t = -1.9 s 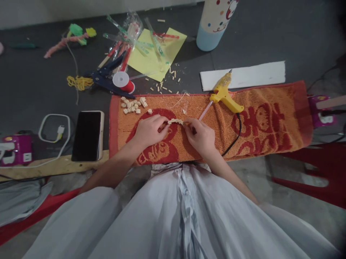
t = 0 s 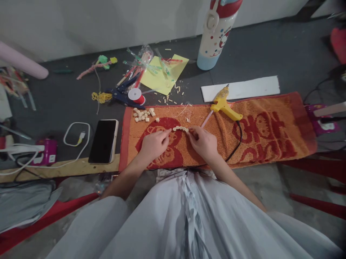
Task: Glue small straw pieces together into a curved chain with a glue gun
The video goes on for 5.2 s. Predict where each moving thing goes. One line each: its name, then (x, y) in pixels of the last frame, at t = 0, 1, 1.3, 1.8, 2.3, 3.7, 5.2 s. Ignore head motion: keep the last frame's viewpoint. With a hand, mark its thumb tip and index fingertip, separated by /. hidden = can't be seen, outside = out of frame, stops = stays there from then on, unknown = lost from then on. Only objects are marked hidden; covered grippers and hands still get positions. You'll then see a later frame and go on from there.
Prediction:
small beige straw piece: hidden hidden hidden hidden hidden (145, 111) (152, 117)
left hand: (166, 136)/(170, 130) (158, 124)/(157, 117) (146, 124)/(147, 122) (149, 117)/(145, 116) (146, 119)/(141, 117) (144, 114)/(145, 111) (155, 111)/(146, 121)

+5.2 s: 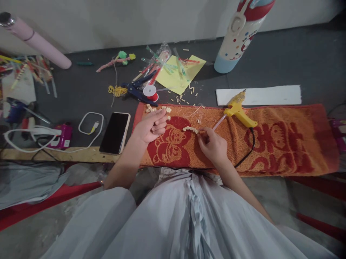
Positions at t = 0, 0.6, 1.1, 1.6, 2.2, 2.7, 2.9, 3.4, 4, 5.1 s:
small beige straw piece: (166, 113) (186, 140) (185, 143) (185, 141) (190, 145) (184, 136) (182, 133) (180, 133) (183, 132) (183, 132)
left hand: (169, 108)/(159, 117) (187, 141)/(179, 145) (184, 143)/(177, 147) (182, 142)/(178, 147) (192, 149)/(189, 144) (184, 137)/(183, 137) (182, 133)/(180, 134) (181, 138)/(180, 131) (182, 137)/(180, 133) (183, 135)/(179, 133)
right hand: (200, 136)/(200, 131) (188, 140)/(185, 139) (223, 117)/(222, 119) (212, 124)/(212, 115) (194, 148)/(188, 146) (191, 141)/(185, 138) (198, 137)/(192, 134) (206, 134)/(202, 133) stops

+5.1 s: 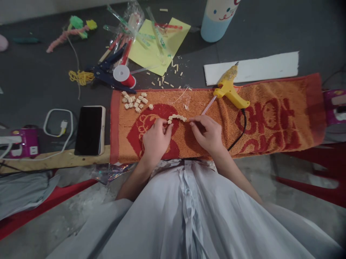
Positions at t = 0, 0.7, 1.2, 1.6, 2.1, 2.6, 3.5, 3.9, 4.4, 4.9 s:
right hand: (193, 124)/(188, 123) (193, 123)/(187, 123) (192, 124)/(188, 123) (184, 121)/(180, 116) (187, 123)/(181, 119) (187, 122)/(180, 119) (187, 121)/(181, 119) (186, 121)/(182, 120) (188, 123)/(185, 118) (194, 123)/(192, 124)

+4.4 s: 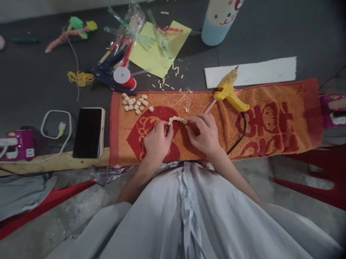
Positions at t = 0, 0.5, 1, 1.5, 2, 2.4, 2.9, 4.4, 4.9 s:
right hand: (189, 125)/(186, 121) (195, 126)/(193, 127) (185, 129)/(180, 120) (181, 124)/(177, 118) (182, 122)/(177, 118) (183, 122)/(176, 118) (183, 124)/(180, 114) (190, 131)/(187, 126) (189, 131)/(186, 125)

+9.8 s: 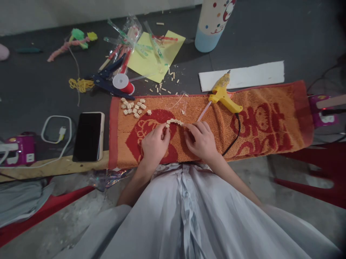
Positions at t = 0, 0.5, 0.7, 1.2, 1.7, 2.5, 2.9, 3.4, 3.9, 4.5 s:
small beige straw piece: (167, 126) (167, 125) (168, 125) (168, 125) (167, 125) (167, 125) (167, 125) (167, 125) (168, 125) (166, 134)
left hand: (166, 129)/(165, 125) (167, 129)/(165, 124) (166, 129)/(164, 126) (166, 129)/(165, 126) (166, 129)/(164, 126) (166, 128)/(164, 126) (166, 129)/(164, 126) (166, 129)/(165, 126) (166, 129)/(165, 126) (166, 138)/(164, 132)
right hand: (186, 132)/(182, 126) (187, 133)/(182, 126) (186, 132)/(182, 127) (187, 132)/(183, 126) (187, 132)/(184, 126) (188, 139)/(184, 140) (187, 139)/(184, 139) (187, 139)/(184, 139) (206, 124)/(202, 120) (217, 104)/(228, 94)

